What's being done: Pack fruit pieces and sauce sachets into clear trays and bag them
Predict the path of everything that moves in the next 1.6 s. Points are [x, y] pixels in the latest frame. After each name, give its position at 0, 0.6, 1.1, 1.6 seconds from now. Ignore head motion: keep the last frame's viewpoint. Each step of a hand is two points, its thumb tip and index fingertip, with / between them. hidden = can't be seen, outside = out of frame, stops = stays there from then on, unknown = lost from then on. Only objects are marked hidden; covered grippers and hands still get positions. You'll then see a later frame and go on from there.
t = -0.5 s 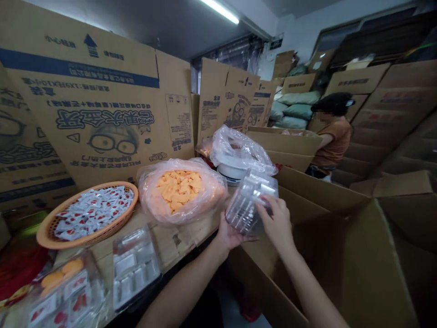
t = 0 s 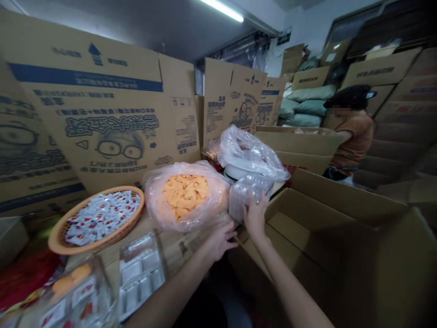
clear tray filled with fruit and sachets: [72, 299] [72, 299] [78, 298] [50, 320]
left hand: [234, 221]/[237, 220] outside unknown
right hand: [248, 203]/[251, 191] [104, 278]/[110, 268] [71, 295]/[75, 297] [33, 315]/[43, 308]

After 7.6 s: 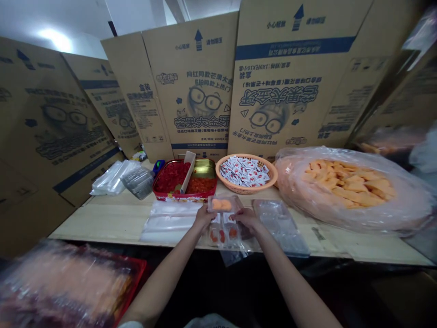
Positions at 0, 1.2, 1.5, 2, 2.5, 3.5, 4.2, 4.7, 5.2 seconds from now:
clear tray filled with fruit and sachets: [224, 223] [248, 264] [247, 279] [248, 271] [238, 216] [173, 227] [178, 244] [169, 287] outside
clear plastic bag: [234, 251] [234, 251] [234, 251] [197, 244] [195, 291] [151, 287] [173, 264] [170, 294] outside
left hand: [216, 206]/[216, 207] [216, 275]/[232, 266] [192, 247]/[197, 228] [189, 247]/[185, 243] [192, 278]/[185, 261] [152, 241]/[158, 238] [161, 225]/[164, 220] [161, 273]/[167, 252] outside
right hand: [231, 217]/[236, 216] [252, 247]/[249, 243] [254, 266]/[248, 252] [259, 261]/[258, 249] [250, 222]/[259, 207] [176, 222]/[183, 211] [186, 213]/[185, 203] unknown

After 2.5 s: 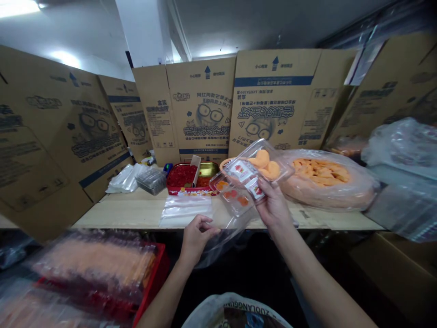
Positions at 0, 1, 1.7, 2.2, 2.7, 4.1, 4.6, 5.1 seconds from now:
clear tray filled with fruit and sachets: [251, 179] [201, 197] [205, 209] [210, 222] outside outside outside hidden
clear plastic bag: [222, 239] [189, 239] [204, 221] [211, 227] outside outside outside hidden
left hand: [218, 230]/[211, 222] [186, 207]/[187, 209] [191, 197]/[190, 197] [205, 213]/[203, 207] outside outside outside outside
right hand: [259, 179]/[263, 173] [206, 191]/[208, 187] [210, 187]/[207, 182] unknown

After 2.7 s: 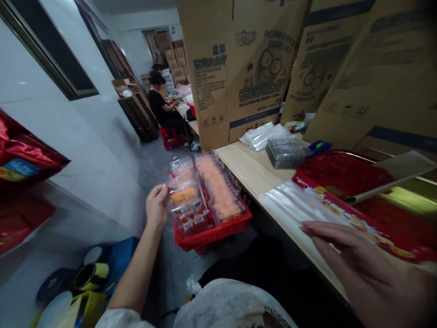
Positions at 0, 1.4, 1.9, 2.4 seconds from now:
clear tray filled with fruit and sachets: [188, 205] [196, 215] [195, 222] hidden
clear plastic bag: [188, 209] [197, 219] [196, 226] hidden
left hand: [168, 187]/[168, 189] [187, 199]/[188, 199] [185, 228]/[179, 214] [181, 235]/[179, 216]
right hand: [317, 244]/[310, 231] [196, 236]/[199, 239] [197, 235]/[195, 240] unknown

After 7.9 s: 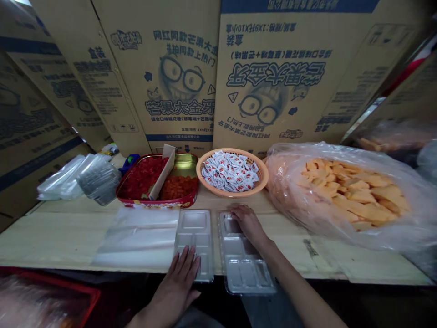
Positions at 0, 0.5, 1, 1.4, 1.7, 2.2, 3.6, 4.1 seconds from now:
clear compartment tray: [245, 254] [245, 252] [243, 250] [244, 251] [240, 244] [238, 231] [231, 261] [203, 275]
yellow mango slice: hidden hidden hidden hidden hidden hidden [212, 216] [206, 235]
left hand: [195, 286]/[201, 257] [227, 297]/[236, 265] [227, 278]/[233, 267] [231, 301]/[238, 267] [227, 256]/[216, 223] [245, 239]/[231, 217] [214, 225]/[217, 222] [198, 231]/[198, 230]
right hand: [233, 216]/[230, 213] [232, 214]/[230, 214] [232, 216]/[228, 214] [233, 213]/[229, 212] [232, 209]/[229, 207] [339, 182]/[328, 176] [226, 210]/[224, 210] [229, 205]/[223, 206]

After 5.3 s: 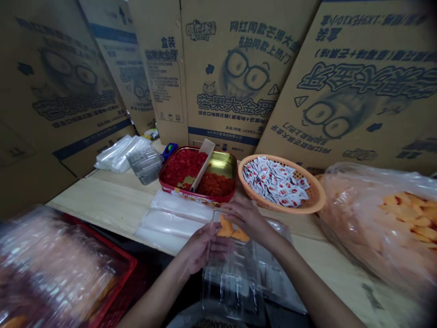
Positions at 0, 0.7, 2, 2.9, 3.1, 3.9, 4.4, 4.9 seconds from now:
clear compartment tray: [231, 269] [197, 242] [171, 223] [162, 213] [162, 211] [161, 212] [160, 212] [158, 214]
yellow mango slice: [225, 228] [193, 215] [155, 205] [144, 196] [144, 196] [142, 196] [141, 196] [140, 199]
yellow mango slice: hidden [204, 214] [166, 201] [154, 191] [154, 192] [153, 191] [152, 190] [150, 194]
small orange fruit pieces: hidden hidden [186, 231] [174, 223] [171, 221] [177, 210] [176, 210] [174, 213]
small orange fruit pieces: hidden hidden hidden hidden [154, 219] [159, 229] [158, 229] [156, 233]
left hand: [214, 221]/[222, 227] [188, 237]/[189, 217] [154, 227]/[155, 208] [151, 214]/[148, 198] [150, 214]/[147, 199] [147, 213]/[145, 198] [146, 213]/[143, 200] [144, 216]/[143, 202]

